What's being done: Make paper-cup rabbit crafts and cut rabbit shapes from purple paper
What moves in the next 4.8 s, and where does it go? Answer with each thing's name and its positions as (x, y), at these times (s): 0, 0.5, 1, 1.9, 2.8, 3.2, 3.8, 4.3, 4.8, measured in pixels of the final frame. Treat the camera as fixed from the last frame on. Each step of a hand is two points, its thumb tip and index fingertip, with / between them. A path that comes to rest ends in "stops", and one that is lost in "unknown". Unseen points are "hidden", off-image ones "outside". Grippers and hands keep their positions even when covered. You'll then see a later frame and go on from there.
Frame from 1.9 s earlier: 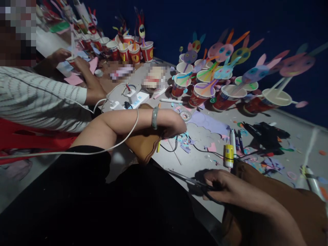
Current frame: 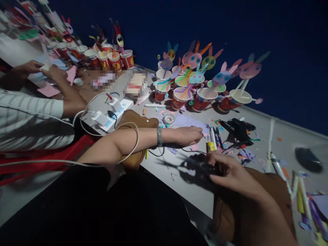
black-handled scissors: (195, 166) (246, 136) (242, 137) (253, 143) (249, 139) (222, 140) (219, 142) stops
small pink paper piece: hidden (212, 141) (219, 139) (217, 139) (218, 133) (222, 126) stops
left hand: (196, 141)/(195, 143) (209, 136)/(209, 136) (215, 136)/(216, 139) (217, 141)/(210, 142) (217, 134)/(211, 137) (221, 126)/(214, 129) (224, 129)/(217, 132) (222, 129)/(216, 132) (221, 128)/(216, 131)
right hand: (206, 171)/(216, 170) (223, 142)/(224, 144) (218, 140)/(213, 147) (221, 144)/(221, 148) (220, 144)/(219, 146) (207, 153)/(206, 151) (207, 151)/(204, 152) (207, 149)/(205, 154) (207, 149)/(207, 155)

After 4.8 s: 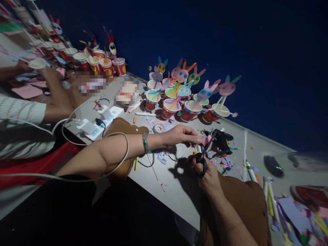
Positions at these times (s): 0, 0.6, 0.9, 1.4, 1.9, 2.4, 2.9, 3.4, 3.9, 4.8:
small pink paper piece: (204, 140) (201, 139) (200, 137) (199, 135) stops
left hand: (205, 140)/(201, 143) (204, 139)/(200, 141) (202, 138)/(198, 139) (202, 136)/(196, 137) (201, 132)/(195, 135) (202, 139)/(195, 139) (201, 140)/(193, 139) (200, 138)/(194, 138) stops

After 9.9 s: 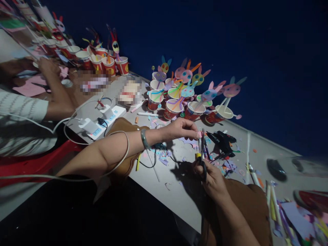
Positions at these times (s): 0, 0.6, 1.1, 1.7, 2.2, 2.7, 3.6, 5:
left hand: (203, 137)/(197, 137) (203, 134)/(198, 136) (204, 140)/(199, 140) (203, 139)/(198, 139) (203, 136)/(196, 136) (201, 129)/(197, 135) (203, 137)/(197, 137) (202, 133)/(197, 134)

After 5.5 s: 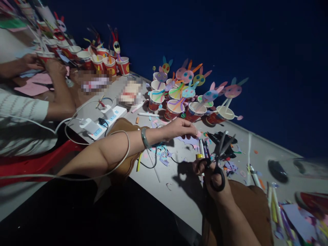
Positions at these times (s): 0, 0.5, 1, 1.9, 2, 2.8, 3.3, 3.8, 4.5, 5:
black-handled scissors: (218, 159) (217, 157) (211, 156) (213, 154) (216, 156) (200, 156) stops
small pink paper piece: (199, 135) (201, 158) (199, 158) (197, 161) (196, 157) (197, 145) (195, 143) stops
left hand: (200, 133)/(196, 136) (203, 157)/(199, 156) (200, 160)/(198, 157) (198, 164)/(191, 161) (198, 161)/(193, 159) (200, 147)/(193, 147) (196, 144)/(192, 146) stops
right hand: (210, 171)/(201, 173) (197, 160)/(200, 155) (194, 161)/(198, 160) (193, 161)/(197, 162) (198, 160)/(199, 161) (196, 170)/(194, 173) (195, 170)/(195, 174) (191, 167)/(194, 174) stops

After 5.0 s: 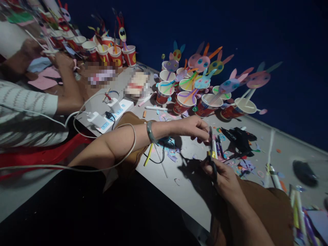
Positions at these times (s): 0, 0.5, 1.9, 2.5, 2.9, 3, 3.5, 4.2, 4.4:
black-handled scissors: (212, 152) (231, 154) (222, 153) (220, 152) stops
small pink paper piece: (209, 139) (182, 161) hidden hidden hidden hidden hidden hidden hidden
left hand: (210, 141)/(206, 142) (180, 162)/(179, 157) (146, 153)/(143, 156) (141, 169)/(151, 162) (143, 172)/(146, 159) (142, 172)/(145, 160) (139, 167)/(139, 161) (144, 168)/(146, 155) (142, 171)/(147, 157)
right hand: (202, 165)/(207, 172) (212, 161)/(214, 168) (205, 161)/(207, 167) (204, 160)/(206, 167) stops

